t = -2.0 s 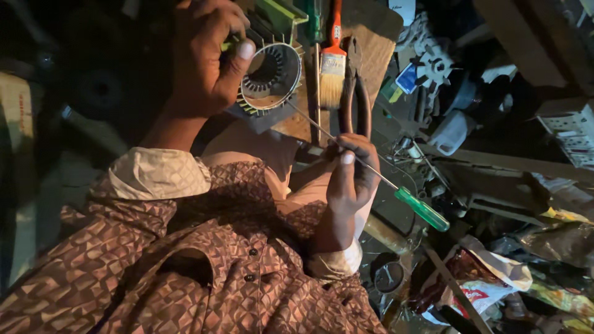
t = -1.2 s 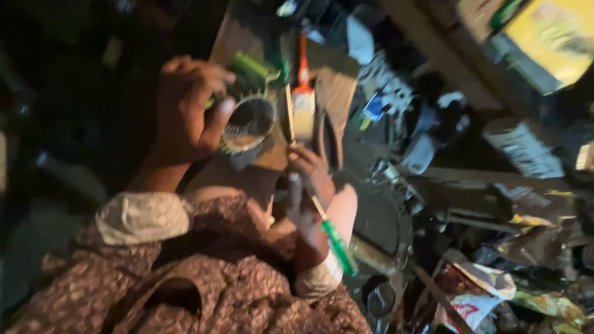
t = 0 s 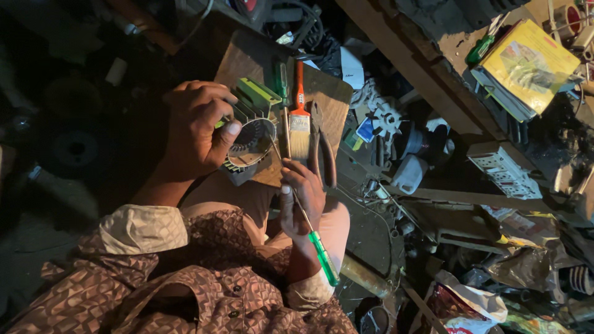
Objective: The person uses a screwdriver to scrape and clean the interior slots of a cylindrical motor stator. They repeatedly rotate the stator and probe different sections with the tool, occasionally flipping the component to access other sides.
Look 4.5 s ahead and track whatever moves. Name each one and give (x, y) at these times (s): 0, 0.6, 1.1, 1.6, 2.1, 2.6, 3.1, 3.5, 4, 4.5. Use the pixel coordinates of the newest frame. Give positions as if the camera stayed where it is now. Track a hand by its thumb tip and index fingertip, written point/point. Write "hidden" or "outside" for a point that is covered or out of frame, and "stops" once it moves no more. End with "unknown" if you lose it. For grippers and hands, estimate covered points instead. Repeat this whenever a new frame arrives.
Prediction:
left hand: (242, 123)/(229, 117) (242, 122)/(230, 116) (245, 127)/(230, 113) (247, 134)/(233, 114) (250, 134)/(236, 119) (245, 137)/(232, 118) (229, 133)/(220, 96) (222, 128)/(223, 93) (229, 135)/(229, 96) (226, 133)/(232, 98)

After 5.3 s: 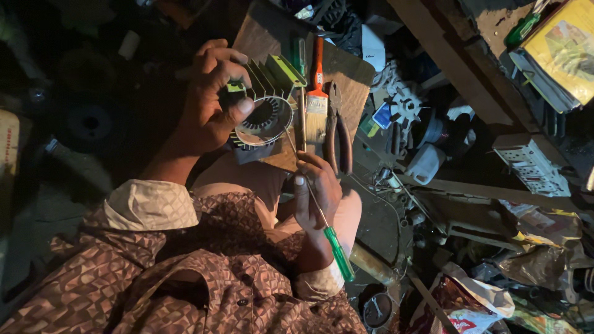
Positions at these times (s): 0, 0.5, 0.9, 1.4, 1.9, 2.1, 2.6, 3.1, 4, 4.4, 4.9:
long green-handled screwdriver: (318, 207) (317, 209) (315, 206) (317, 208) (319, 208) (319, 207) (331, 198) (334, 195) (327, 193) stops
left hand: (251, 107)/(245, 87) (249, 94)/(244, 85) (245, 95)/(243, 87) (247, 102)/(248, 88) (249, 104)/(247, 90) (250, 104)/(248, 89) (259, 109)/(255, 93) (258, 110)/(253, 96) (255, 107)/(249, 93) (257, 107)/(250, 93) (260, 110)/(252, 96)
right hand: (300, 173)/(302, 164) (299, 174)/(301, 166) (297, 174)/(301, 166) (299, 175)/(301, 169) (301, 175)/(302, 167) (301, 175)/(302, 166) (312, 167)/(311, 159) (311, 163)/(311, 153) (304, 163)/(304, 155) stops

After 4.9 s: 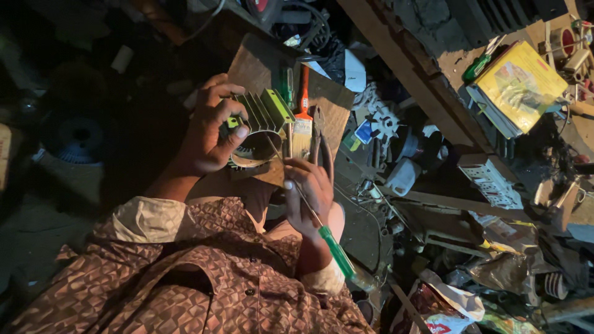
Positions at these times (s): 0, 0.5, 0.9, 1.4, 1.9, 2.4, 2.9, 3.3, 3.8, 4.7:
long green-handled screwdriver: (309, 206) (308, 208) (303, 209) (308, 210) (307, 209) (303, 213) (302, 218) (303, 218) (306, 215) (290, 218)
left hand: (249, 130)/(242, 117) (250, 132)/(243, 118) (250, 132)/(243, 121) (251, 134)/(245, 122) (250, 135)/(245, 122) (250, 135)/(244, 123) (250, 138)/(244, 123) (249, 137)/(244, 122) (239, 133)/(229, 103) (239, 125)/(230, 111)
right hand: (288, 178)/(289, 169) (284, 177)/(285, 168) (280, 177)/(281, 168) (282, 177)/(283, 167) (282, 176)/(282, 166) (282, 182)/(279, 167) (278, 182)/(281, 168) (281, 184)/(281, 172) (284, 185)/(288, 181) (271, 203)/(274, 194)

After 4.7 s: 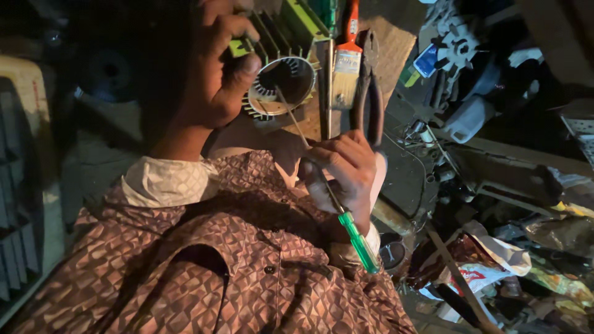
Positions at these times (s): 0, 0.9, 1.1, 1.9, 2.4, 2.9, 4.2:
green finned motor stator: (278, 60) (274, 68) (273, 69) (293, 75) (284, 76) (285, 80) (290, 86)
long green-handled screwdriver: (326, 184) (313, 191) (314, 192) (315, 223) (291, 200) (325, 201) (322, 203)
left hand: (261, 62)/(251, 40) (252, 60)/(242, 40) (248, 66)/(239, 41) (293, 114)/(278, 83) (275, 84)/(255, 59) (275, 89)/(254, 67) (284, 95)/(261, 71)
right hand: (304, 164)/(308, 153) (300, 177)/(297, 167) (298, 173)/(297, 164) (294, 189)/(297, 180) (283, 191)/(288, 171) (315, 177)/(315, 172) (316, 176)/(312, 173)

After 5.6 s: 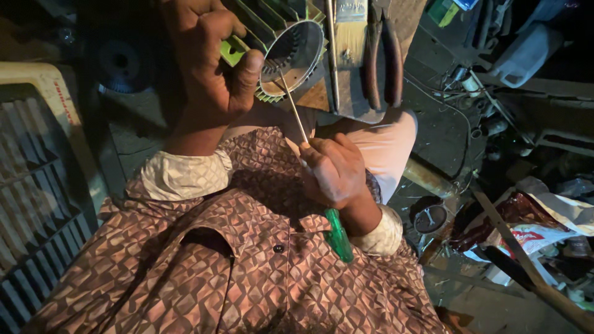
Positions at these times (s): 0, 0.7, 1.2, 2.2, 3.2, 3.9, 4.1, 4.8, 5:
green finned motor stator: (277, 46) (273, 43) (277, 44) (279, 17) (291, 22) (275, 11) (279, 16) (276, 11) (266, 16)
long green-handled screwdriver: (314, 167) (339, 168) (346, 165) (332, 157) (354, 157) stops
left hand: (264, 54)/(238, 30) (250, 46)/(227, 25) (260, 53)/(233, 30) (262, 34)/(240, 10) (283, 56)/(260, 27) (259, 19)/(240, 1) (264, 33)/(242, 11) (280, 83)/(252, 30) (234, 42)/outside
right hand: (303, 154)/(305, 145) (325, 143)/(335, 154) (332, 143)/(335, 148) (321, 141)/(323, 135) (337, 132)/(333, 133) (349, 134)/(351, 124) (345, 137)/(347, 126) stops

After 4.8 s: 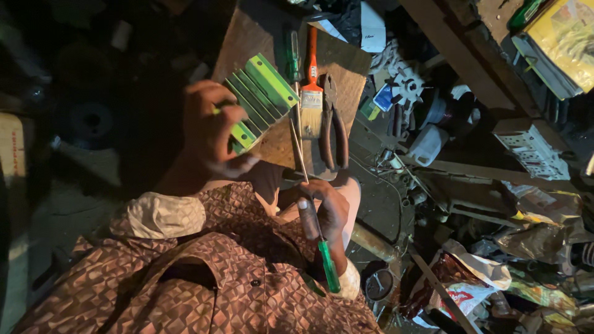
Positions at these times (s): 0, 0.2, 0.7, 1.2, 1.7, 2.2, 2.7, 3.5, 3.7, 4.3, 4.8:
green finned motor stator: (258, 102) (250, 104) (254, 104) (257, 104) (248, 109) (259, 113) stops
long green-handled screwdriver: (314, 208) (313, 208) (314, 207) (315, 209) (322, 209) (328, 209) (351, 182) (357, 166) (355, 163) (354, 179) (362, 179)
left hand: (258, 149)/(239, 112) (229, 118)/(214, 77) (226, 96)/(224, 89) (226, 93)/(227, 103) (257, 139)/(235, 124) (284, 163)/(276, 127) (285, 147)/(279, 142) (269, 134)/(271, 134) (266, 130)/(270, 129) (268, 134)/(272, 134) (265, 135)/(267, 125)
right hand: (304, 196)/(306, 186) (304, 196)/(306, 188) (306, 196)/(307, 187) (305, 196)/(307, 188) (314, 194)/(312, 185) (327, 205)/(317, 194) (352, 183)/(345, 173) (383, 180)/(372, 163) (406, 187)/(398, 166) (371, 189)/(360, 172) (385, 185)/(375, 175)

